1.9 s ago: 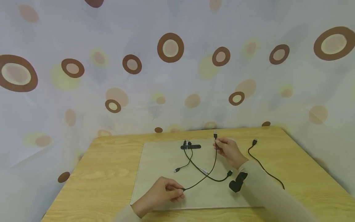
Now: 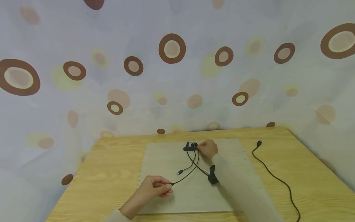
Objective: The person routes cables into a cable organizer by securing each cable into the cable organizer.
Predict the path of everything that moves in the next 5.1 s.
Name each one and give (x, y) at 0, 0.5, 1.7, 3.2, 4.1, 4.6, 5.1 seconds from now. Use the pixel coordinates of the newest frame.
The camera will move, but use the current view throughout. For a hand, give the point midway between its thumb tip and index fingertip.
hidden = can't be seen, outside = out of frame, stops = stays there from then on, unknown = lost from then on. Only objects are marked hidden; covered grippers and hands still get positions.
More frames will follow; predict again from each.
left hand: (176, 182) (179, 180) (179, 181) (180, 182) (178, 183) (175, 183) (184, 185)
right hand: (201, 146) (203, 146) (202, 147) (202, 147) (202, 147) (206, 142) (233, 131)

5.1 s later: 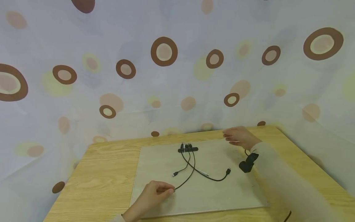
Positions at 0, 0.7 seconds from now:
left hand: (179, 186) (212, 204)
right hand: (225, 131) (253, 141)

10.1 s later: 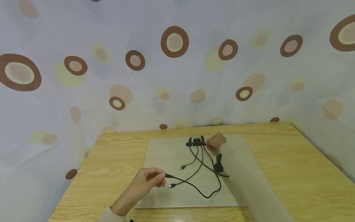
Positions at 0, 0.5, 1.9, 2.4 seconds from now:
long black USB cable: (213, 194) (214, 194) (214, 192) (207, 186)
left hand: (171, 173) (172, 174) (172, 168) (165, 152)
right hand: (209, 141) (208, 141) (209, 141) (216, 140)

